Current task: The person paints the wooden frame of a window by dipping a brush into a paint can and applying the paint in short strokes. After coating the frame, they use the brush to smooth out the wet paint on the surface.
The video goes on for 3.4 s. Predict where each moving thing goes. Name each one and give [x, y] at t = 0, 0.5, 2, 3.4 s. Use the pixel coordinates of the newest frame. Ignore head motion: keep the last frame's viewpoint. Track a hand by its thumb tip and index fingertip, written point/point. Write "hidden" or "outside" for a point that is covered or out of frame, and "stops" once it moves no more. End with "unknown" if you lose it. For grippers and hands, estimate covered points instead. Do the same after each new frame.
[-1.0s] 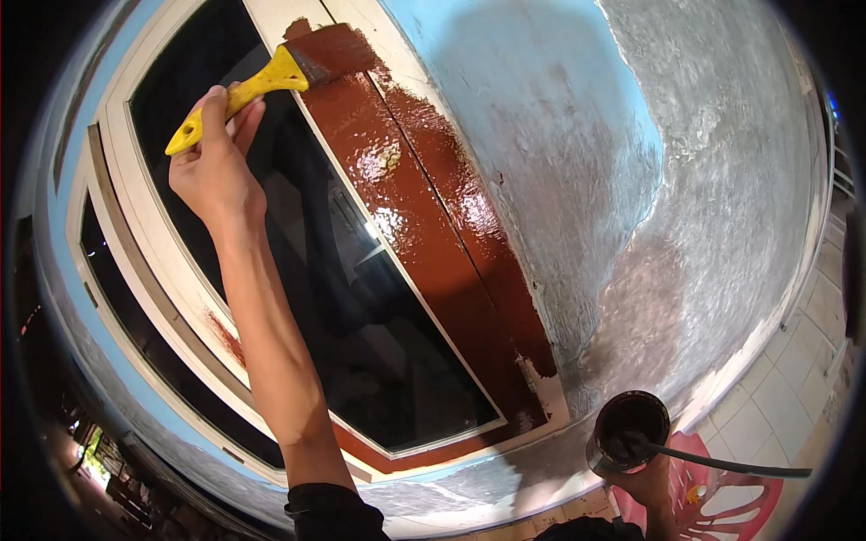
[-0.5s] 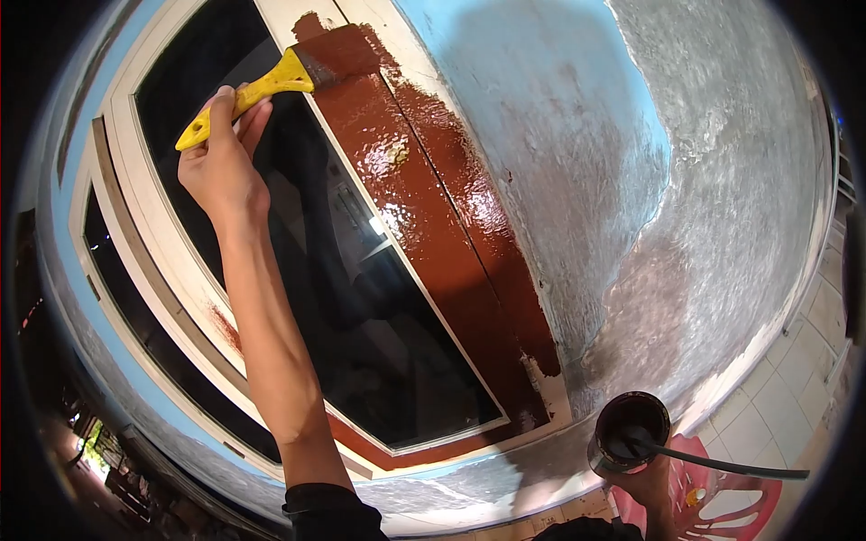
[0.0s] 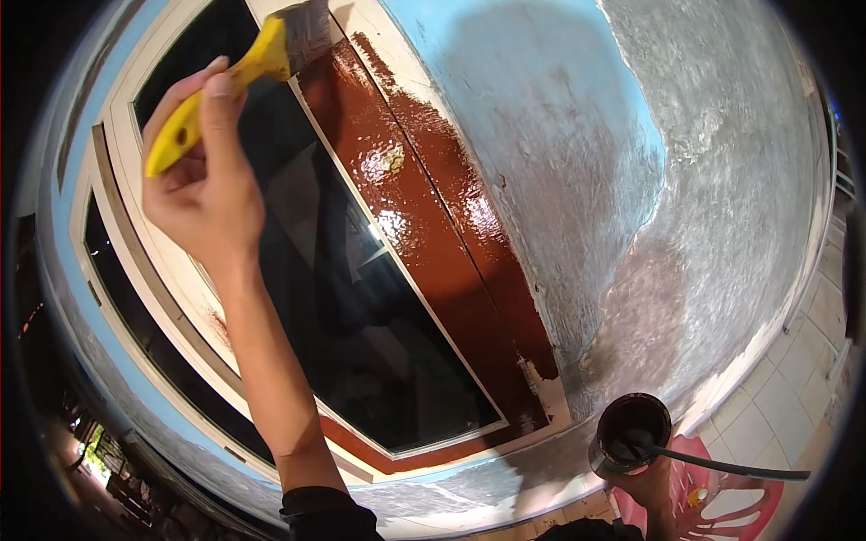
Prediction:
yellow-handled paintbrush: [254, 64] [336, 62] [378, 124] [380, 70]
left hand: [228, 84]/[217, 69] [355, 122]/[368, 85] [395, 191]/[405, 158] [382, 134]/[403, 89]

